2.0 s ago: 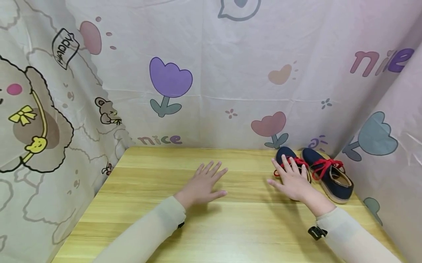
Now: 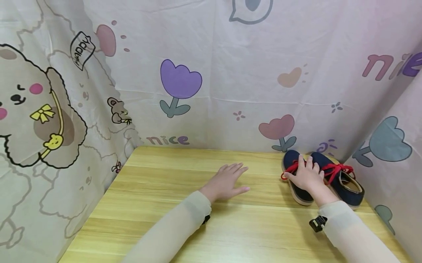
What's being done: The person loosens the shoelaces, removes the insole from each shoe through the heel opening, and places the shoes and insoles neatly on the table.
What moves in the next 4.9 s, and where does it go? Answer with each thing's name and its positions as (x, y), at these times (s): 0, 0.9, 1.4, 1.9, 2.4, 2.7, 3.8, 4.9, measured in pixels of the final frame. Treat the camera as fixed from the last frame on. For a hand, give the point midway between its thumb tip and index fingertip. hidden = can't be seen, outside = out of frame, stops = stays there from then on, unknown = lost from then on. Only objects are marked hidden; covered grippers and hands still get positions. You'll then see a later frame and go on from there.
navy shoe with red laces: (297, 176) (297, 177) (294, 178) (288, 180) (282, 182) (278, 185) (275, 189) (263, 189)
left hand: (246, 179) (252, 178) (255, 175) unknown
right hand: (291, 165) (297, 172) (294, 174) (288, 178) (281, 181) (277, 183) (276, 188) (268, 192)

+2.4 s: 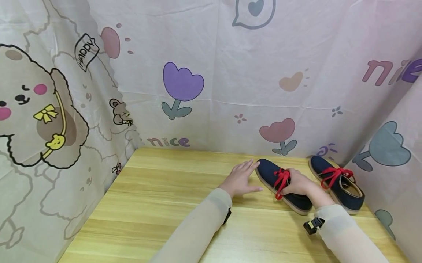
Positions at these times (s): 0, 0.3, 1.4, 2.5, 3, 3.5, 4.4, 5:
navy shoe with red laces: (284, 185) (281, 187) (277, 191) (264, 191) (255, 192) (249, 192) (248, 193) (242, 194)
left hand: (258, 177) (259, 178) (256, 184) (241, 187) (232, 188) (226, 189) (226, 189) (219, 192)
right hand: (282, 184) (278, 186) (277, 191) (269, 195) (259, 194) (254, 195) (261, 194) (254, 194)

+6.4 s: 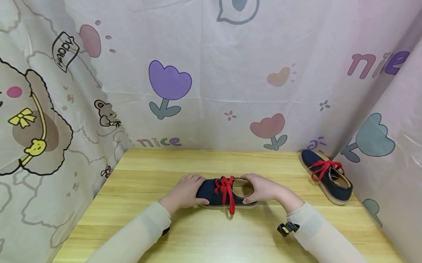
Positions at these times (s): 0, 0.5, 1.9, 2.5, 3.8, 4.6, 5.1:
right hand: (238, 191) (238, 190) (220, 184) (224, 173) (247, 160) (244, 169) (238, 173)

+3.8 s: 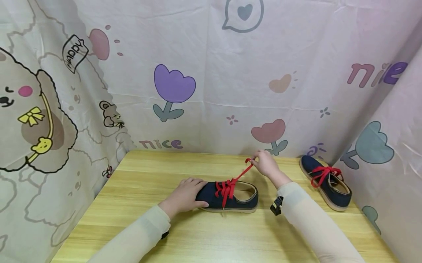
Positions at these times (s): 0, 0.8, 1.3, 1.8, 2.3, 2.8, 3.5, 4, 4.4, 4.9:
right hand: (248, 163) (245, 172) (240, 176) (234, 181) (231, 183) (234, 176) (247, 156) (250, 157) (252, 163) (251, 164)

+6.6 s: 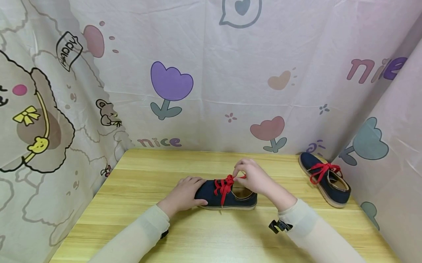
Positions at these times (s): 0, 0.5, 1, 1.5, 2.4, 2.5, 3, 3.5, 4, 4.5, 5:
right hand: (230, 181) (224, 188) (220, 191) (220, 193) (224, 177) (225, 174) (235, 157) (248, 143) (251, 148) (246, 160) (240, 169)

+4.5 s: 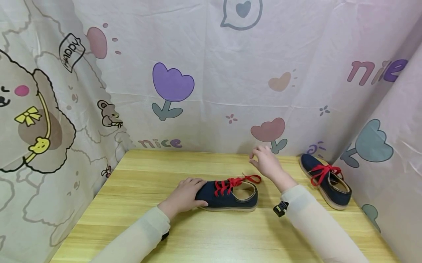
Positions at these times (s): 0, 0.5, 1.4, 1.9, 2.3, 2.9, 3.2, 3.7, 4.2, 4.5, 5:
right hand: (247, 161) (240, 170) (233, 180) (231, 182) (232, 172) (242, 151) (246, 146) (248, 151) (246, 158) (241, 161) (229, 170)

